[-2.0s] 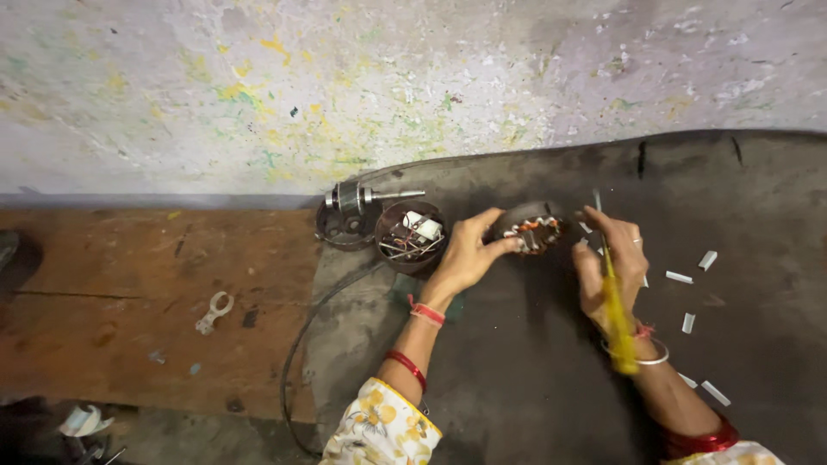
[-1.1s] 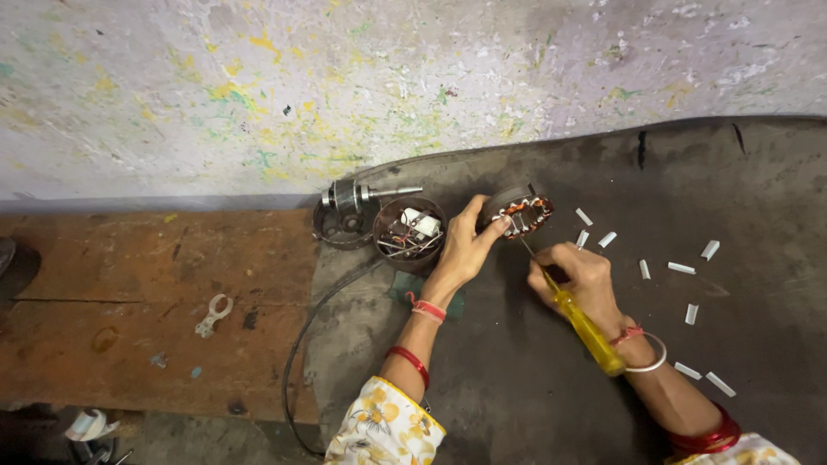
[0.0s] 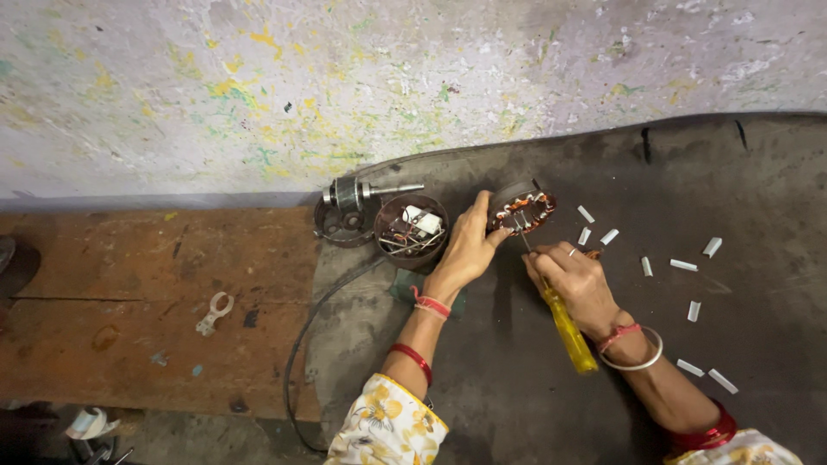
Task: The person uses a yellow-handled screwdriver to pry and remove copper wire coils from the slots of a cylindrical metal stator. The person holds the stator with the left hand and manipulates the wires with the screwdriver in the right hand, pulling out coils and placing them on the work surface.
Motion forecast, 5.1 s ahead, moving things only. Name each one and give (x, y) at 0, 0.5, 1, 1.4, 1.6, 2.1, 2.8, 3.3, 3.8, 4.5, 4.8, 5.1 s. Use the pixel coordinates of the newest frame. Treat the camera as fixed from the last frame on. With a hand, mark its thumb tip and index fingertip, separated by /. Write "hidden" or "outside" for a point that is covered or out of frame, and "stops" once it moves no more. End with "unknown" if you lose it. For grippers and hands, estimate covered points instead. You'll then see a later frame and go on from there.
yellow-handled screwdriver: (554, 301) (553, 308) (555, 305) (559, 307) (557, 305) (565, 291) (695, 272) (689, 252) (640, 250) (635, 185) (629, 185) (621, 181)
left hand: (506, 233)/(489, 198) (505, 230)/(492, 200) (505, 231)/(494, 203) (505, 231)/(493, 201) (505, 231)/(493, 202) (507, 230)/(495, 201) (512, 221)/(495, 199) (514, 217)/(499, 200) stops
right hand: (526, 260)/(541, 265) (524, 264)/(537, 272) (528, 262)/(544, 270) (531, 261)/(544, 265) (531, 263)/(543, 266) (538, 247)/(548, 247) (661, 220)/(653, 224) (636, 211)/(633, 216) (593, 203)/(597, 193) (601, 204)/(590, 231) (597, 208)/(588, 232) (588, 207)/(582, 230)

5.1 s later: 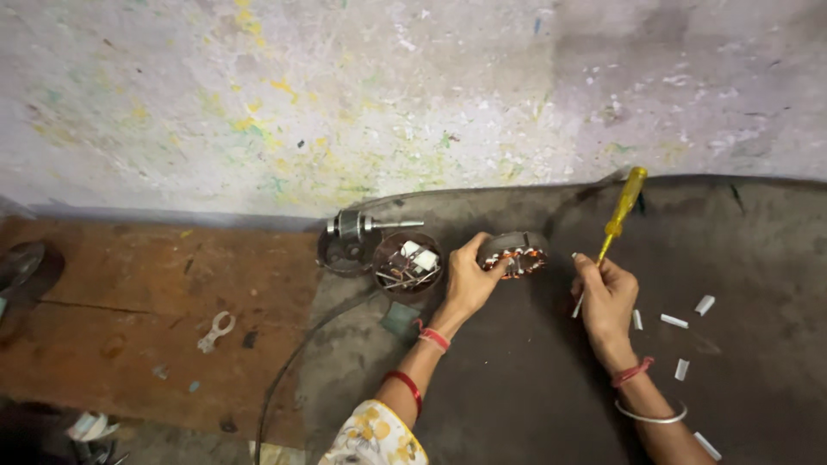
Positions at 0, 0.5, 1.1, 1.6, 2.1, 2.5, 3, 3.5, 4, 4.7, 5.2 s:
yellow-handled screwdriver: (611, 235) (598, 229) (587, 232) (563, 248) (560, 264) stops
left hand: (508, 257)/(499, 244) (506, 262)/(499, 242) (505, 259)/(493, 242) (504, 252)/(494, 238) (502, 258)/(492, 243) (500, 273)/(495, 245) (497, 273)/(495, 238) (505, 281)/(492, 227) (508, 279)/(499, 236) stops
right hand: (582, 257)/(577, 279) (594, 254)/(588, 272) (598, 257)/(611, 252) (585, 264)/(589, 253) (569, 280)/(564, 271) (529, 303)/(520, 289) (509, 300)/(506, 278) (586, 263)/(589, 256) (544, 284)/(559, 269) (561, 275)/(563, 269) (565, 288)/(563, 290)

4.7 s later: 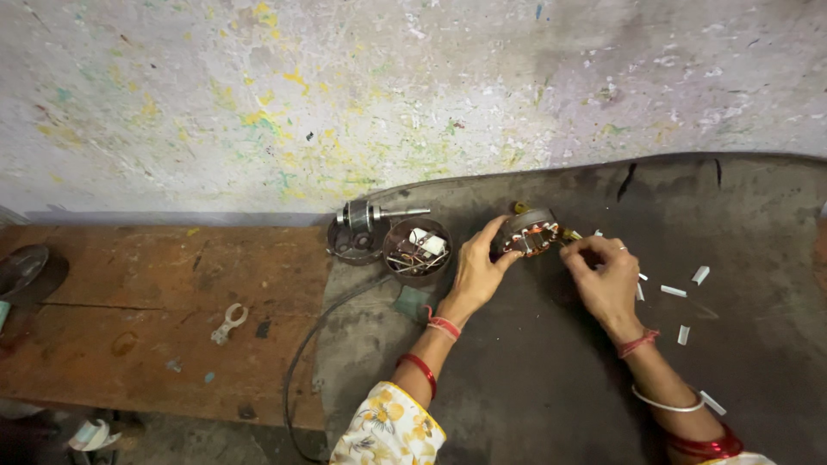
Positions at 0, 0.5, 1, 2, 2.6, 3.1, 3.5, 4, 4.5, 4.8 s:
right hand: (569, 252)/(571, 247) (574, 265)/(572, 267) (634, 249)/(623, 252) (536, 270)/(538, 258) (562, 254)/(555, 250) (559, 253)/(557, 264) (542, 276)/(558, 260) (573, 247)/(571, 249) (542, 268)/(555, 254) (543, 274)/(551, 267)

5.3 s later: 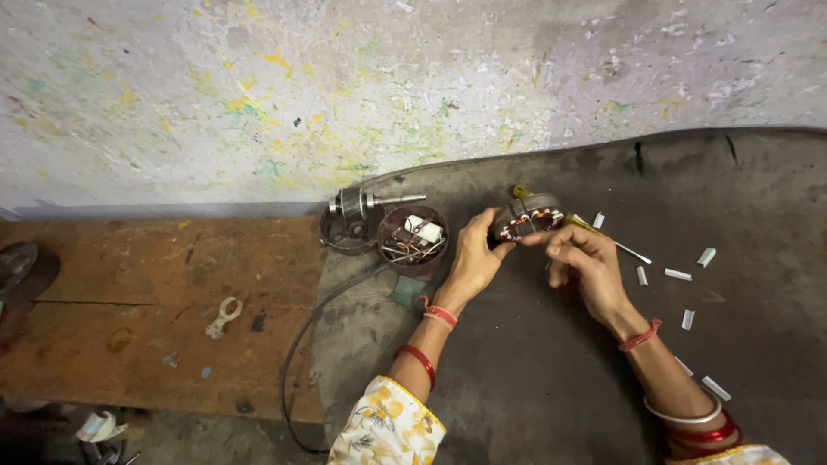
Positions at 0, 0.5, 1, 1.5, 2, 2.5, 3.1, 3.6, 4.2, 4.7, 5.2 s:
left hand: (512, 244)/(503, 211) (514, 241)/(503, 210) (513, 243)/(504, 210) (514, 242)/(504, 210) (514, 244)/(503, 212) (513, 242)/(504, 211) (513, 243)/(504, 210) (513, 243)/(504, 210) (516, 229)/(505, 208) (506, 224)/(496, 203) (507, 226)/(497, 206)
right hand: (559, 251)/(559, 255) (538, 262)/(555, 238) (567, 233)/(559, 233) (532, 267)/(546, 243) (566, 233)/(563, 236) (544, 246)/(560, 235) (565, 229)/(559, 235) (567, 232)/(560, 253) (548, 242)/(551, 219) (550, 237)/(551, 230) (561, 236)/(570, 239)

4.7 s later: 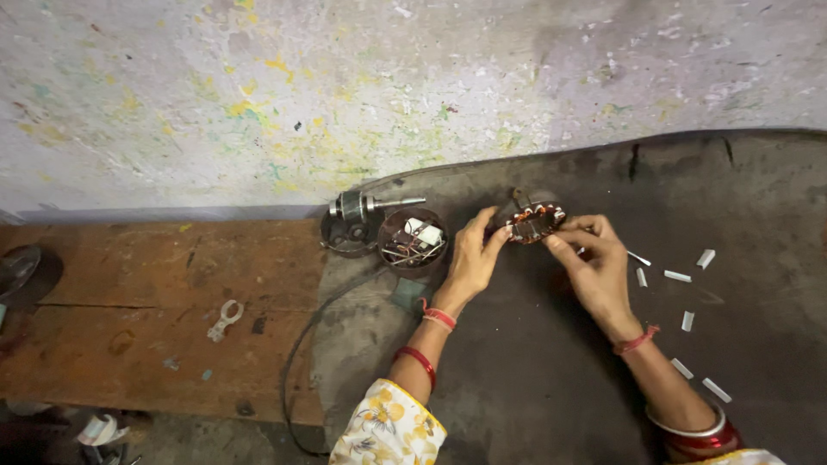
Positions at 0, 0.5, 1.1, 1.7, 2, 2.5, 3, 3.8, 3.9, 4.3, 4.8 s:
right hand: (550, 241)/(551, 233) (561, 240)/(570, 242) (553, 257)/(552, 257) (543, 262)/(554, 239) (550, 257)/(568, 233) (563, 245)/(571, 238) (535, 255)/(536, 237) (593, 234)/(585, 243) (594, 227)/(584, 238) (541, 261)/(549, 246) (554, 241)/(551, 239)

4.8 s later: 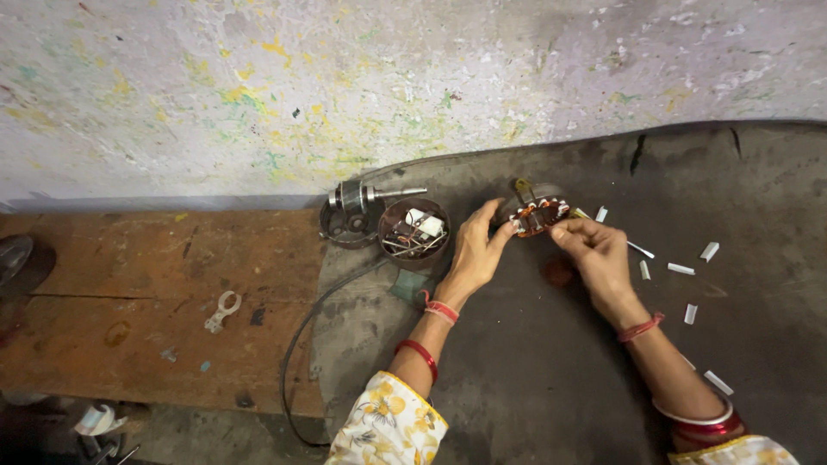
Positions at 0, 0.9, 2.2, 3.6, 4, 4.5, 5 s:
left hand: (512, 223)/(503, 200) (507, 219)/(500, 202) (502, 213)/(498, 203) (516, 227)/(501, 203) (517, 242)/(500, 207) stops
right hand: (556, 232)/(553, 231) (564, 226)/(557, 234) (540, 259)/(555, 246) (542, 257)/(531, 235) (541, 261)/(531, 233) (539, 260)/(525, 235) (544, 252)/(544, 228)

